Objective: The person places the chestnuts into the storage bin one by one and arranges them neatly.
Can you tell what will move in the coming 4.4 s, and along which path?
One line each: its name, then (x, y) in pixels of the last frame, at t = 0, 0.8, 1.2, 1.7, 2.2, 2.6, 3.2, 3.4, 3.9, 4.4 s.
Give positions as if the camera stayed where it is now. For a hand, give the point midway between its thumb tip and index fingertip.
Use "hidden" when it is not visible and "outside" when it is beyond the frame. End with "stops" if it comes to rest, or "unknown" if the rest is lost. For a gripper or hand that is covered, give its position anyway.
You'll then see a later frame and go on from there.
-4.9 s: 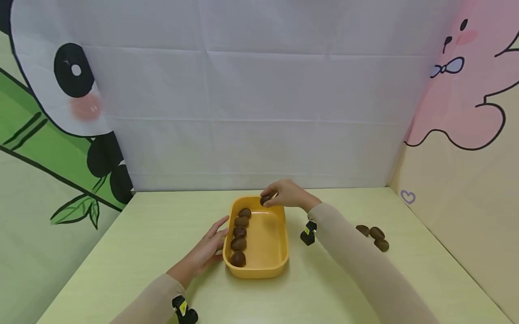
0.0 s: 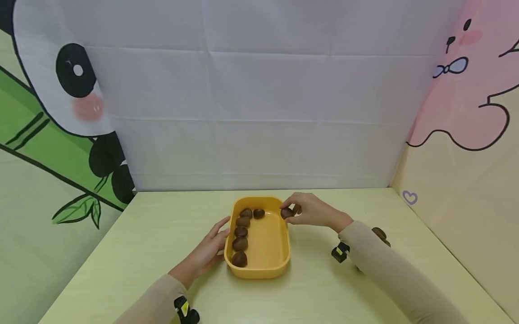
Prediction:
brown chestnut: (286, 213) (259, 221) stops
right hand: (276, 216) (249, 222) (249, 222) (249, 221) (254, 216) (274, 214) (329, 236) (342, 249) (352, 261) (350, 262)

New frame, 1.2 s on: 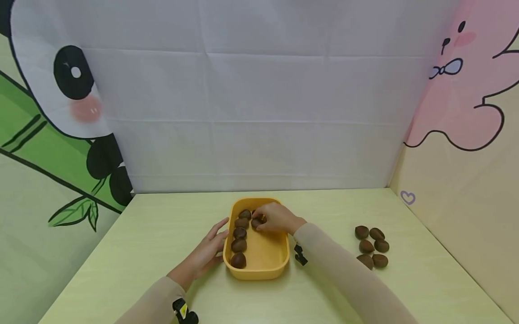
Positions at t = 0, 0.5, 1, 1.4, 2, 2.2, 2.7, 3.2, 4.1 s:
large brown chestnut: (365, 261) (365, 261) (365, 261) (365, 261) (365, 261) (365, 261) (363, 263) (361, 262) (300, 224)
right hand: (248, 223) (248, 222) (253, 217) (273, 215) (328, 236) (341, 250) (351, 261) (349, 262) (290, 226)

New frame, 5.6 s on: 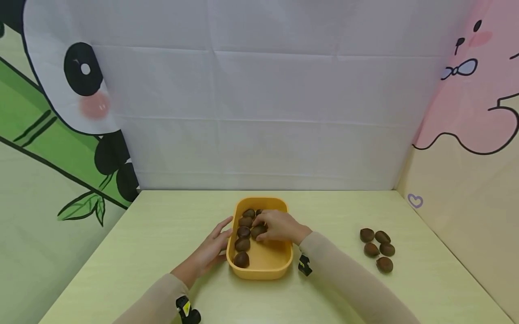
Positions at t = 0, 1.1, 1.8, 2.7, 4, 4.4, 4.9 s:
dark brown chestnut: (367, 235) (367, 235) (367, 235) (367, 235) (338, 222) (303, 221) (274, 235)
right hand: (248, 233) (268, 223) (330, 221) (353, 233) (325, 222) (291, 221) (262, 236)

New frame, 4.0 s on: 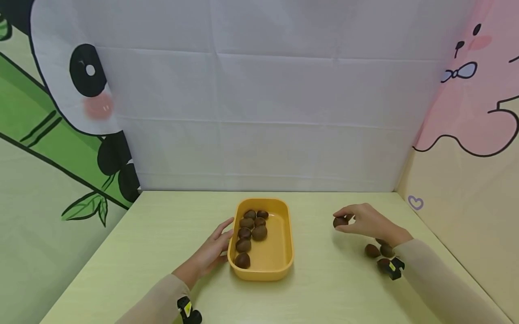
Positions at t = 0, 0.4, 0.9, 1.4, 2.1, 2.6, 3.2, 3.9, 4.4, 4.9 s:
dark brown chestnut: (341, 222) (306, 221) (276, 235) (266, 243) stops
right hand: (327, 222) (294, 222) (265, 236) (254, 245) (251, 245) (252, 244) (271, 234) (334, 233) (359, 246) (359, 247)

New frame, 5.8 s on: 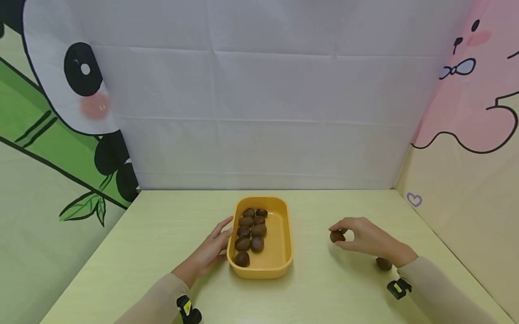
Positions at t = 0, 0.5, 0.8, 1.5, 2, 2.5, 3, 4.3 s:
brown chestnut: (337, 237) (298, 236) (280, 243) (258, 258) stops
right hand: (325, 237) (287, 236) (269, 244) (247, 259) (247, 260) (257, 252) (292, 243) (369, 264)

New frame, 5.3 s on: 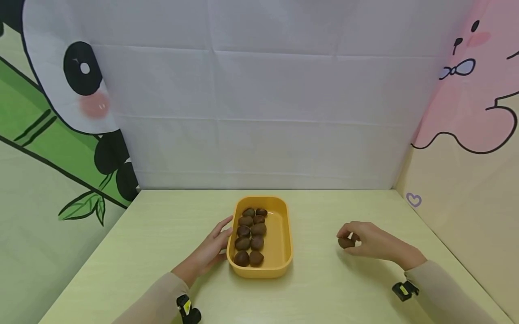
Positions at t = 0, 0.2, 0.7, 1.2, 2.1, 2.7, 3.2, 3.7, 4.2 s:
brown chestnut: (346, 242) (324, 233) (282, 226) (273, 230) (274, 232) stops
right hand: (333, 244) (312, 237) (271, 228) (263, 232) (262, 232) (273, 222) (318, 226) (361, 239) (374, 248)

